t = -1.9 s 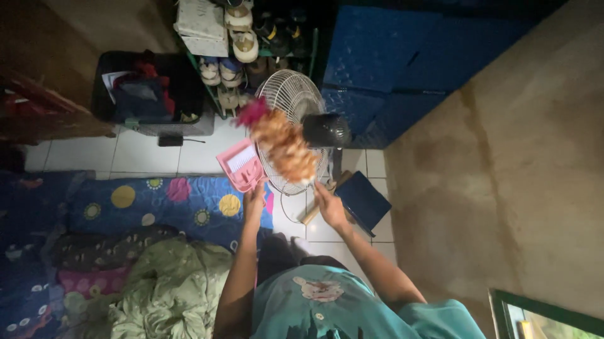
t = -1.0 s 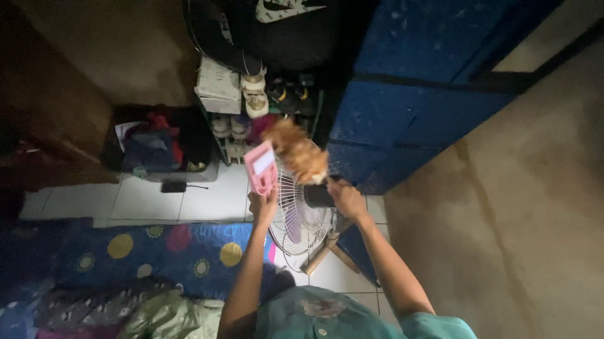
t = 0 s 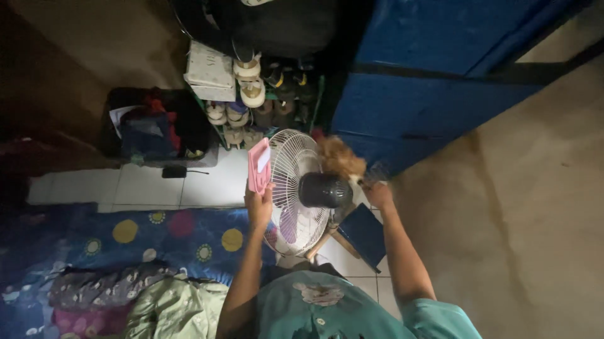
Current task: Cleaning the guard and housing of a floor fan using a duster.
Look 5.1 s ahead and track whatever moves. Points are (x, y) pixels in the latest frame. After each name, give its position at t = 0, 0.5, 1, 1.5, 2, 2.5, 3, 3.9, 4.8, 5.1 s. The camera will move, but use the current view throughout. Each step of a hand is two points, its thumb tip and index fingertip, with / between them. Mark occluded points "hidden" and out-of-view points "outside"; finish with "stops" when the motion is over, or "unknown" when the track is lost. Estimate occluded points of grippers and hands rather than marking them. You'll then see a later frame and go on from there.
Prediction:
brown feather duster with magenta tip: (340, 159) (345, 173) (357, 193) (361, 193) (362, 207) (355, 203) (353, 193) (375, 234) (374, 220) (373, 178)
small pink dustpan and brush set: (260, 167) (255, 164) (256, 169) (256, 168) (282, 172) (320, 171) (321, 172) (325, 170) (319, 172) (320, 171)
floor fan with white guard and black motor: (300, 192) (305, 189) (308, 192) (306, 191) (312, 191) (309, 190) (310, 188) (312, 188) (307, 186) (307, 185)
left hand: (271, 185)/(269, 181) (271, 184)/(273, 182) (274, 186)/(261, 182) (274, 186)/(263, 180) (294, 189)/(282, 180) (327, 187)/(322, 184) stops
right hand: (362, 185)/(363, 178) (377, 203)/(373, 195) (386, 220)/(385, 212) (394, 211)/(390, 207) (389, 234)/(383, 226) (361, 244)/(359, 226) (362, 243)/(359, 230) (419, 259)/(404, 249) (414, 229)/(407, 221) (410, 220)/(400, 209)

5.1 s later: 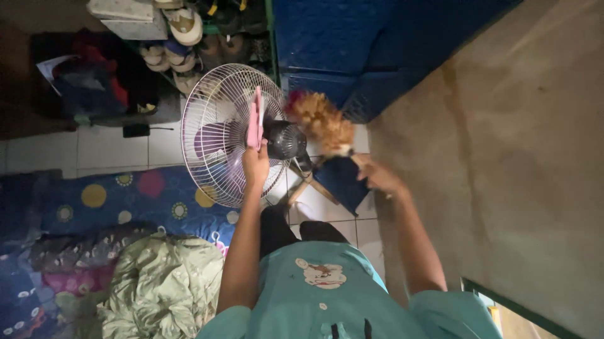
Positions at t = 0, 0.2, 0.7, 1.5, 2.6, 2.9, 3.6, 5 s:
brown feather duster with magenta tip: (324, 123) (315, 154) (316, 156) (306, 107) (289, 117) (260, 99) (239, 117) (238, 149)
small pink dustpan and brush set: (256, 120) (255, 120) (252, 123) (251, 124) (168, 141) (164, 152) (174, 151) (152, 152)
floor fan with white guard and black motor: (242, 137) (245, 136) (248, 134) (242, 135) (239, 147) (240, 149) (243, 151) (224, 152)
left hand: (265, 140)/(262, 139) (265, 142)/(261, 131) (264, 144)/(260, 138) (263, 147)/(264, 144) (195, 158)/(180, 152) (197, 163)/(194, 157) (199, 164)/(199, 156) (177, 173)/(185, 166)
right hand: (364, 168)/(355, 157) (332, 201)/(325, 182) (323, 193)/(323, 187) (330, 187)/(330, 171) (339, 174)/(338, 166) (324, 165)/(324, 151) (283, 188)/(279, 172) (271, 226)/(271, 208)

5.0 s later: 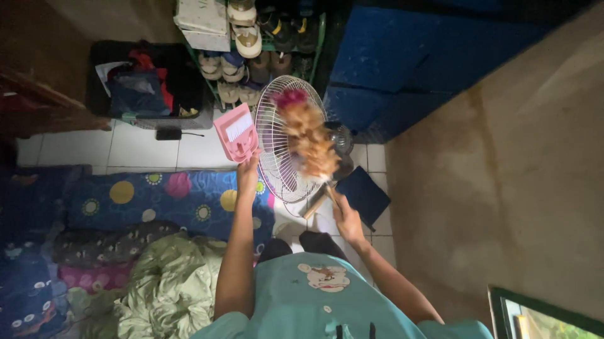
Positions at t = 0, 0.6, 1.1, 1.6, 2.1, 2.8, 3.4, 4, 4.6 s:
brown feather duster with magenta tip: (310, 137) (292, 131) (318, 176) (318, 178) (293, 137) (303, 122) (311, 132) (307, 138) (288, 156)
small pink dustpan and brush set: (237, 134) (236, 132) (232, 134) (231, 133) (233, 131) (225, 134) (239, 131) (233, 130) (231, 130)
left hand: (256, 153)/(261, 149) (253, 153)/(259, 151) (250, 154)/(256, 151) (249, 152)/(255, 152) (250, 153)/(256, 150) (248, 152)/(255, 150) (262, 153)/(266, 147) (264, 148)/(270, 142) (261, 148)/(263, 142)
right hand: (334, 207)/(333, 191) (320, 199)/(320, 185) (349, 228)/(348, 215) (347, 231)/(345, 225) (325, 201)/(324, 189) (319, 191)/(315, 175) (327, 203)/(325, 181) (315, 216)/(315, 192) (319, 224)/(316, 204)

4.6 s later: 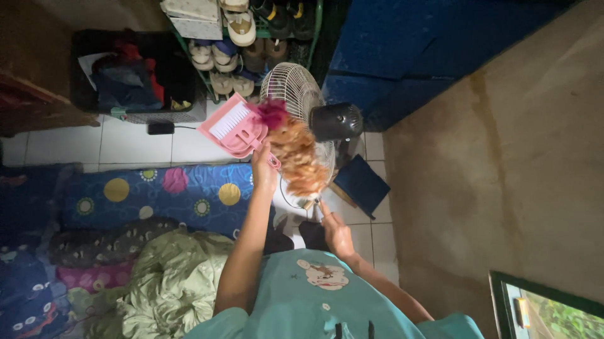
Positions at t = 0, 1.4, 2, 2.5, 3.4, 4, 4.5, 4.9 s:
brown feather duster with magenta tip: (293, 151) (306, 128) (310, 137) (306, 114) (281, 92) (310, 140) (300, 175) (310, 165)
small pink dustpan and brush set: (234, 126) (236, 120) (233, 119) (230, 120) (244, 116) (220, 133) (223, 134) (230, 134)
left hand: (266, 143)/(267, 137) (268, 138)/(274, 136) (263, 136)/(268, 134) (260, 136)/(265, 134) (268, 135)/(269, 130) (252, 143)/(252, 135) (255, 150)/(257, 143) (260, 151)/(263, 145)
right hand: (328, 218)/(325, 199) (328, 204)/(326, 182) (341, 204)/(335, 184) (337, 186)/(331, 166) (328, 165)/(324, 142) (340, 204)/(335, 184) (332, 231)/(331, 212) (340, 223)/(339, 205)

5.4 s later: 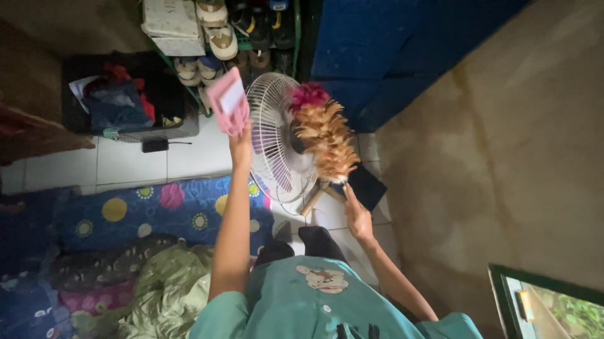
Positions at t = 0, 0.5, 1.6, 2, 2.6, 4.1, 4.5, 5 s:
brown feather duster with magenta tip: (324, 135) (327, 122) (291, 123) (299, 132) (258, 124) (298, 125) (264, 138) (292, 128)
small pink dustpan and brush set: (228, 103) (245, 155) (232, 150) (227, 150) (231, 152) (237, 163) (233, 161) (228, 150)
left hand: (247, 124)/(244, 116) (258, 168)/(243, 161) (258, 165)/(260, 163) (252, 164)/(253, 158) (255, 167)/(248, 157) (257, 174)/(257, 168) (255, 173)/(249, 164) (253, 163)/(258, 161)
right hand: (349, 205)/(348, 183) (342, 189)/(345, 170) (314, 201)/(311, 178) (318, 202)/(318, 179) (304, 189)/(300, 169) (322, 199)/(318, 176) (311, 202)/(304, 182) (333, 186)/(330, 172)

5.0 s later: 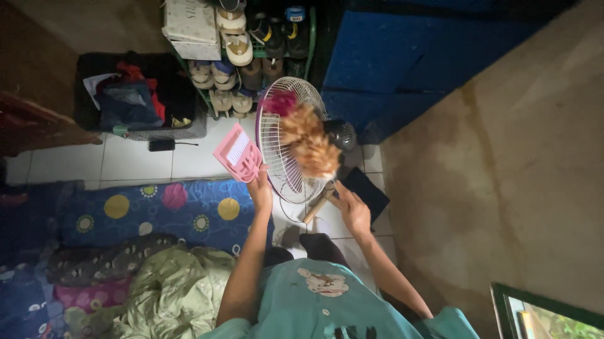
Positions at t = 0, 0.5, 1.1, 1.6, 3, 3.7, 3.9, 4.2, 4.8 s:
brown feather duster with magenta tip: (305, 137) (292, 133) (304, 118) (276, 109) (275, 98) (288, 109) (313, 121) (314, 92) (289, 76)
small pink dustpan and brush set: (239, 153) (237, 152) (231, 116) (247, 133) (246, 128) (246, 140) (238, 131) (258, 110) (304, 117)
floor fan with white guard and black motor: (297, 138) (297, 138) (297, 139) (299, 137) (297, 140) (297, 141) (299, 146) (299, 153) (299, 153)
left hand: (263, 168)/(267, 166) (260, 166)/(263, 164) (253, 133)/(244, 124) (268, 148)/(263, 138) (271, 144)/(271, 141) (268, 155)/(270, 152) (261, 152)/(262, 149) (291, 135)/(303, 137) (328, 139)/(335, 138)
right hand: (342, 196)/(339, 182) (336, 186)/(333, 173) (331, 188)/(337, 164) (321, 172)/(317, 155) (323, 163)/(315, 144) (329, 179)/(325, 152) (351, 179)/(345, 161) (340, 168)/(340, 151) (328, 167)/(335, 146)

